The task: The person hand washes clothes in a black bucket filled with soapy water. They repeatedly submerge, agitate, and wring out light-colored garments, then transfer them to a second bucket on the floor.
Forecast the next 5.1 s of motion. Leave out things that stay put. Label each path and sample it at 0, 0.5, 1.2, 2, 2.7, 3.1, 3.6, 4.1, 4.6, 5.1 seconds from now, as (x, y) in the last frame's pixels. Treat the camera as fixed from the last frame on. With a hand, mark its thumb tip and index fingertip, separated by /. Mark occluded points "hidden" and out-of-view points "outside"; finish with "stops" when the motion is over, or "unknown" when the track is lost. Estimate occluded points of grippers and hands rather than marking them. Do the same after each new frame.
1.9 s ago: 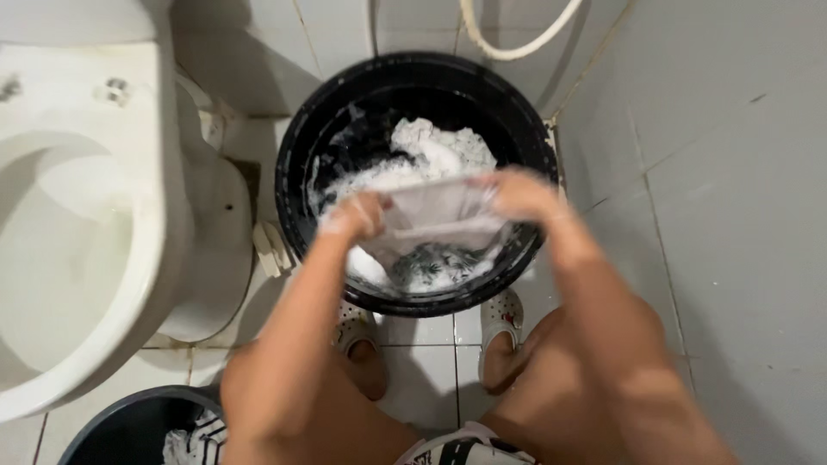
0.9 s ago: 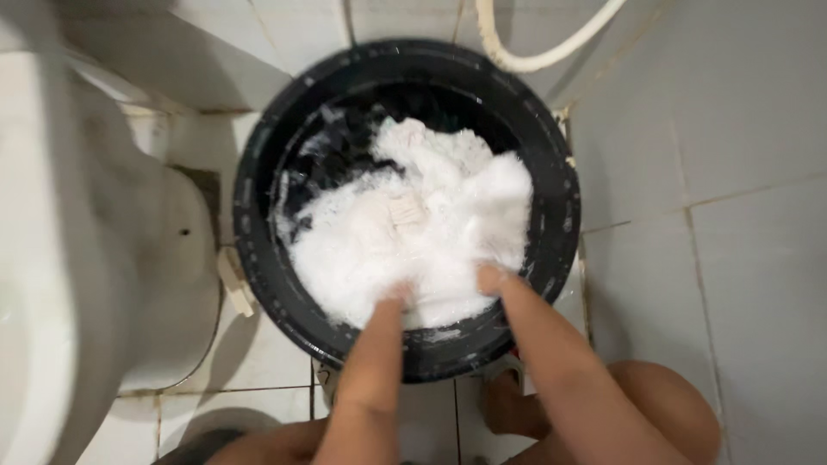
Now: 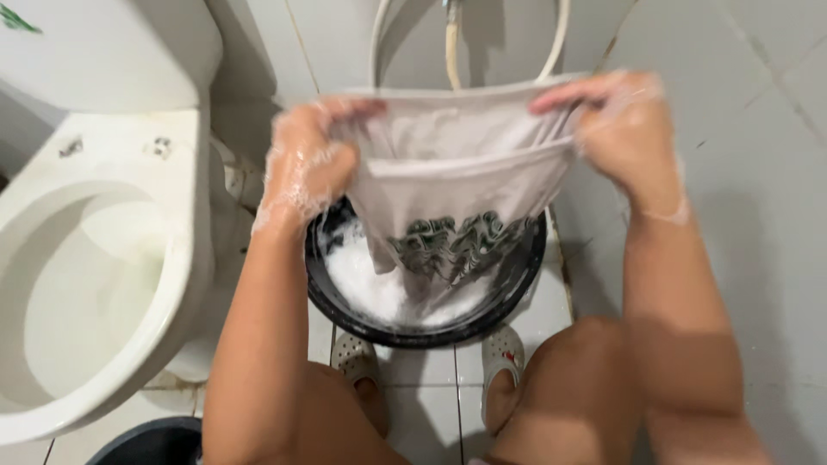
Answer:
pale T-shirt with dark green print: (452, 200) (432, 291) (444, 299) (420, 275) (355, 152) (415, 201) (423, 209) (459, 198) (437, 249) (407, 220)
left hand: (326, 161)/(371, 108) (424, 320)/(426, 316) (423, 326)/(425, 319) (416, 267)/(410, 255) (285, 66)/(257, 44) (334, 223)/(360, 234) (403, 190)/(428, 203) (439, 203)/(434, 196) (426, 289)/(419, 285) (395, 207)/(401, 189)
right hand: (596, 126)/(550, 108) (442, 305)/(440, 281) (454, 291)/(450, 289) (441, 250)/(428, 220) (416, 212)/(409, 199) (449, 181)/(454, 133) (437, 202)/(419, 147) (478, 154)/(461, 161) (408, 207)/(414, 208) (417, 182)/(401, 205)

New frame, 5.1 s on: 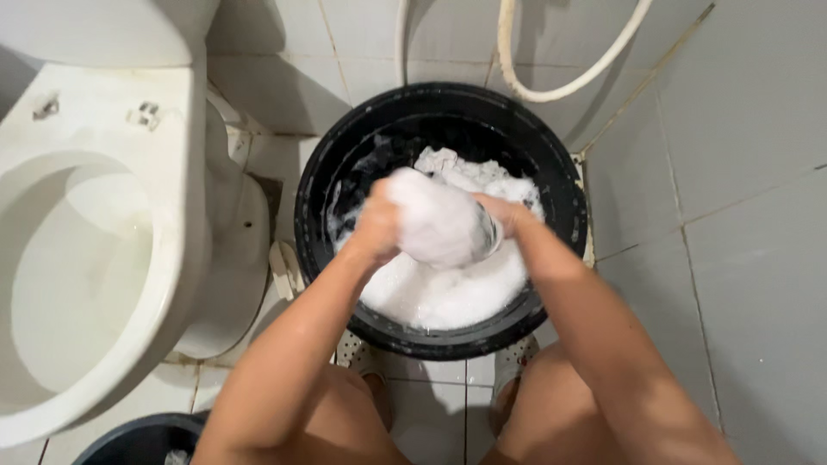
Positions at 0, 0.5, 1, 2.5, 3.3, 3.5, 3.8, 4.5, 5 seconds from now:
pale T-shirt with dark green print: (439, 222) (424, 165) (423, 202) (308, 237) outside stops
plain off-white garment: (476, 178) (476, 178) (476, 178) (476, 178) (476, 178) (476, 178) (476, 178) (472, 201) (489, 214)
left hand: (428, 209)/(435, 186) (351, 159)/(380, 142) (423, 178)/(419, 171) (184, 226)/(237, 218) outside/(141, 464) (196, 418)/(181, 373) (395, 245)/(392, 218) (477, 241)/(485, 224) (485, 220)/(480, 202)
right hand: (453, 174)/(430, 196) (542, 141)/(497, 121) (463, 164)/(446, 179) (378, 225)/(350, 169) (268, 303)/(257, 275) (374, 248)/(370, 226) (517, 185)/(512, 176) (531, 240)/(530, 223) (535, 243)/(530, 227)

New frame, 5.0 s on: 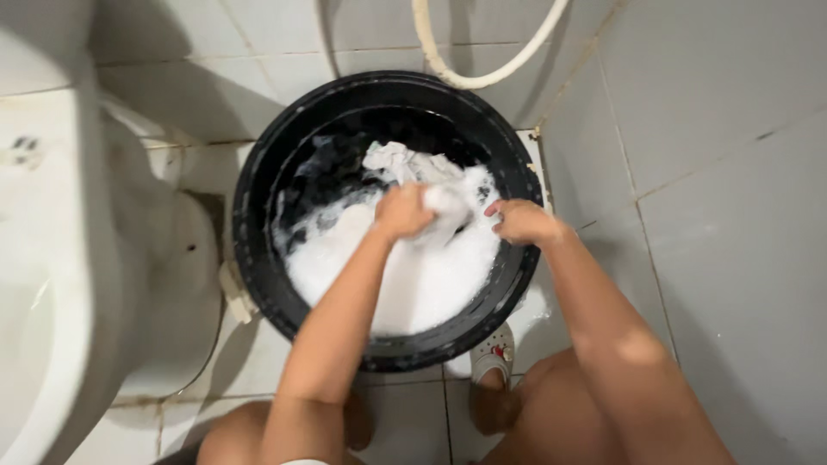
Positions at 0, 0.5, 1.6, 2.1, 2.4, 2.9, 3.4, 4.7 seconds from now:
plain off-white garment: (439, 207) (396, 211) (391, 251) (384, 231) (421, 227) (393, 221) (410, 248) (365, 222)
left hand: (435, 213)/(430, 194) (338, 164)/(349, 125) (346, 234)/(368, 206) (304, 202)/(298, 190) (414, 248)/(392, 219) (267, 185)/(286, 176) (383, 254)/(386, 235) (340, 226)/(329, 218)
right hand: (493, 230)/(488, 212) (454, 228)/(431, 197) (443, 188)/(457, 142) (436, 185)/(420, 190) (438, 172)/(418, 181) (487, 165)/(467, 179) (447, 168)/(401, 177) (424, 165)/(388, 168)

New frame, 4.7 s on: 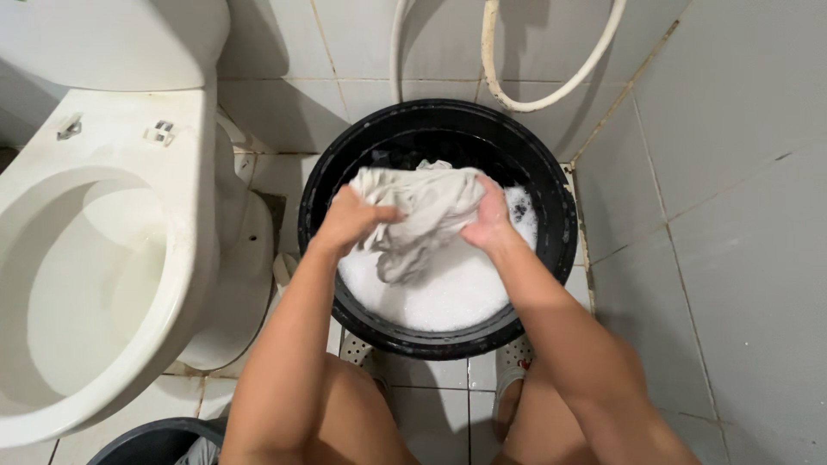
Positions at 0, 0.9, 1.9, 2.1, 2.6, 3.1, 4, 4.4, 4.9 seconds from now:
plain off-white garment: (416, 214) (434, 244) (437, 230) (431, 245) (414, 222) (461, 208) (461, 229) (458, 214) (450, 230)
left hand: (395, 215)/(385, 210) (410, 219)/(429, 211) (371, 244)/(365, 230) (407, 241)/(413, 223) (390, 124)/(389, 151) (455, 257)/(452, 243) (419, 213)/(426, 212) (481, 240)/(486, 240) (483, 199)/(478, 197)
right hand: (471, 171)/(439, 172) (472, 192)/(470, 205) (501, 270)/(479, 235) (495, 259)/(495, 234) (479, 275)/(506, 260) (470, 189)/(446, 183) (489, 172)/(458, 175) (498, 184)/(455, 170) (450, 189)/(432, 198)

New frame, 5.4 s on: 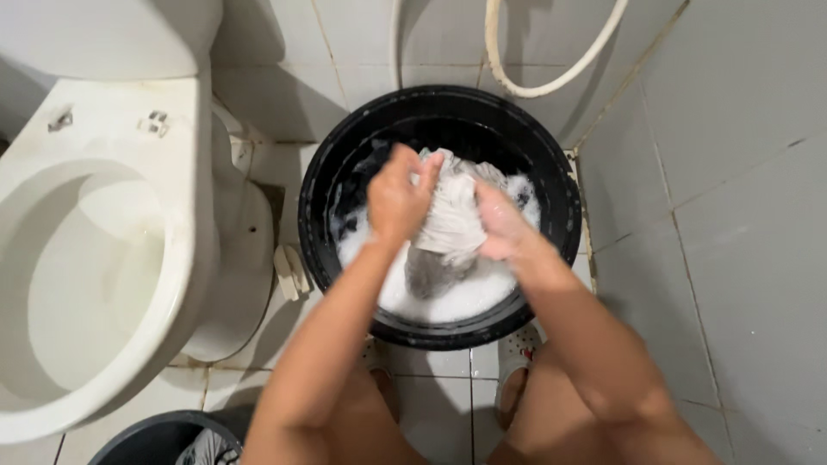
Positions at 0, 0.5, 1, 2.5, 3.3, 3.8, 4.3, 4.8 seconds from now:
plain off-white garment: (445, 226) (437, 204) (467, 218) (462, 186) (437, 227) (459, 227) (439, 202) (456, 213)
left hand: (439, 167)/(420, 177) (399, 151)/(403, 136) (504, 214)/(492, 203) (453, 249)/(445, 224) (478, 198)/(462, 192) (427, 265)/(426, 218) (369, 159)/(357, 139) (486, 202)/(472, 192)
right hand: (461, 176)/(436, 183) (478, 157)/(431, 174) (465, 180)/(433, 188) (491, 153)/(472, 122) (457, 169)/(434, 175) (493, 141)/(470, 156) (522, 141)/(479, 159) (462, 170)/(429, 177)

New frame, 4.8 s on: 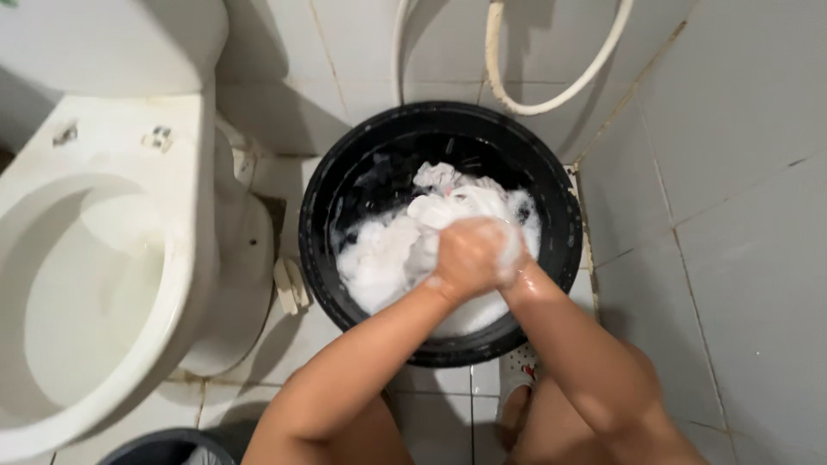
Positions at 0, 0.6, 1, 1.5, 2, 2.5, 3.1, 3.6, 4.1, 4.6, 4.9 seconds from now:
plain off-white garment: (459, 226) (432, 259) (452, 220) (448, 232) (464, 222) (453, 216) (436, 216) (451, 260) (440, 200) (447, 245) (452, 206)
left hand: (489, 215)/(475, 205) (376, 228)/(371, 218) (382, 204)/(391, 204) (461, 185)/(454, 177) (443, 227)/(433, 195) (459, 185)/(460, 162) (403, 154)/(384, 140) (414, 286)/(414, 231) (426, 166)/(413, 143) (492, 194)/(476, 200) (410, 172)/(406, 167)
right hand: (465, 183)/(431, 190) (433, 234)/(425, 236) (544, 145)/(495, 145) (465, 191)/(436, 200) (497, 156)/(477, 167) (468, 185)/(438, 201) (453, 198)/(428, 230) (459, 207)/(436, 215) (490, 164)/(446, 176) (468, 186)/(437, 189) (492, 161)/(446, 163)

